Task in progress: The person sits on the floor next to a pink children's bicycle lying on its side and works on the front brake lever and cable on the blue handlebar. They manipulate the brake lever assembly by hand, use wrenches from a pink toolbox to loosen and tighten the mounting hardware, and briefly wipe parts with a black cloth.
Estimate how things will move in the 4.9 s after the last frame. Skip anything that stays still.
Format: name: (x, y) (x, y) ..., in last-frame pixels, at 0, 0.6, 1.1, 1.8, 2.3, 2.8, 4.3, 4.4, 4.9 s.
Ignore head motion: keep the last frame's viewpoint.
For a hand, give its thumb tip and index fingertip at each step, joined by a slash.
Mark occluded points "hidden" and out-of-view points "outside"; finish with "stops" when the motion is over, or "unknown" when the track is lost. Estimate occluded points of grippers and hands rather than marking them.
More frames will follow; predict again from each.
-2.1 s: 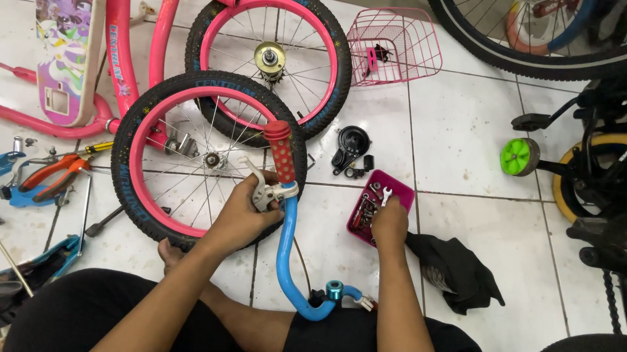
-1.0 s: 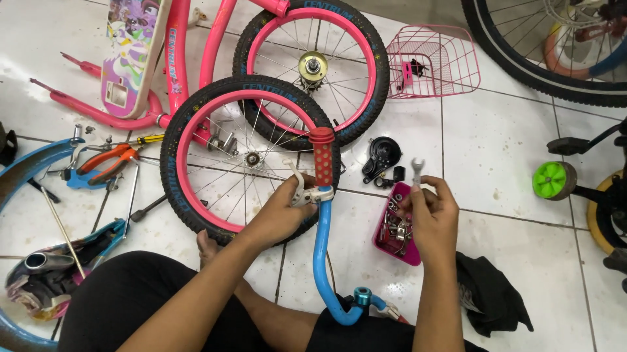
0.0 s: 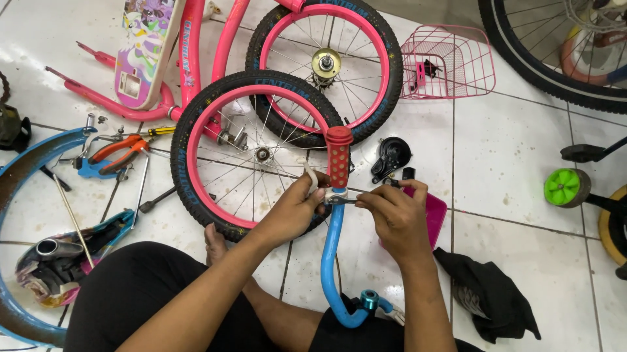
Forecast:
blue handlebar with red grip and brake lever: (330, 249) (334, 250) (334, 249) (327, 244) (329, 233) (329, 234) (344, 246) stops
small silver open-end wrench: (347, 200) (348, 198) (346, 200) (394, 189) (364, 166) (360, 169) (374, 171) (363, 175) (352, 210)
long hex key: (353, 167) (353, 167) (353, 167) (353, 167) hidden hidden (330, 236) (329, 200) (302, 223)
left hand: (318, 190)/(330, 183) (319, 191)/(331, 186) (320, 193)/(329, 188) (323, 183)/(326, 185) (324, 177)/(326, 182) (322, 178)/(325, 183) (349, 215)/(326, 161) (331, 206)/(329, 161) (315, 209)/(330, 164)
right hand: (357, 198)/(358, 199) (353, 195)/(357, 197) (355, 194)/(356, 201) (376, 202)/(382, 205) (356, 175)/(360, 179) (363, 183)/(370, 179) (354, 181)/(357, 178) (341, 183)/(346, 179) (357, 217)/(357, 210)

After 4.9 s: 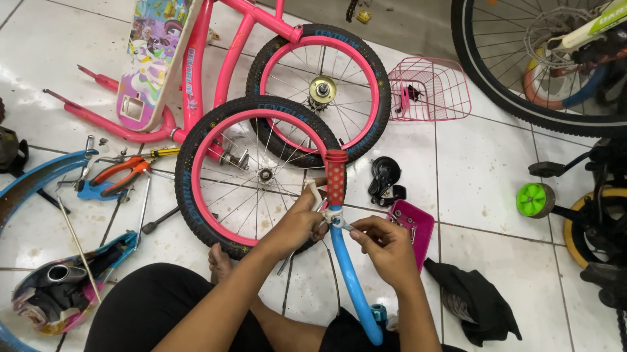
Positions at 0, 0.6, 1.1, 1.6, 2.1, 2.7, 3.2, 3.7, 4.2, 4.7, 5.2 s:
blue handlebar with red grip and brake lever: (343, 259) (344, 260) (340, 259) (337, 260) (345, 261) (341, 249) (353, 252) (358, 253) (342, 244) (340, 233) (317, 231)
small silver open-end wrench: (348, 227) (344, 222) (343, 218) (338, 215) (336, 216) hidden hidden hidden hidden hidden hidden
long hex key: (297, 241) (297, 242) (296, 243) (294, 244) (292, 247) (276, 244) (270, 250) (267, 270) (275, 272) stops
left hand: (314, 227)/(326, 184) (313, 231)/(332, 186) (311, 231)/(332, 183) (310, 231)/(327, 187) (310, 230)/(323, 184) (301, 226)/(318, 194) (302, 223)/(304, 222) (326, 241)/(313, 244) (318, 218)/(309, 232) (311, 220)/(311, 231) (294, 216)/(290, 222)
right hand: (353, 234)/(352, 227) (345, 225)/(344, 220) (348, 220)/(356, 215) (342, 219)/(344, 214) (329, 261)/(336, 210) (333, 263)/(323, 222) (354, 262)/(330, 222) (361, 265)/(330, 228) (348, 253)/(331, 224) (334, 247)/(327, 226) (327, 231)/(305, 215)

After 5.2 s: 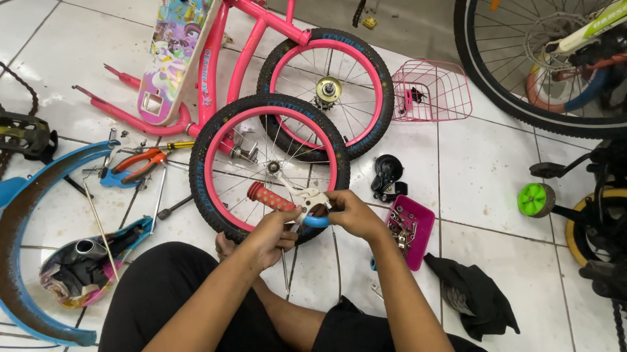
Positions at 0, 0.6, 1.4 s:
left hand: (302, 206)/(298, 213) (296, 202)/(292, 208) (296, 224)/(298, 212)
right hand: (333, 221)/(313, 206) (315, 203)/(312, 204) (307, 226)/(312, 193)

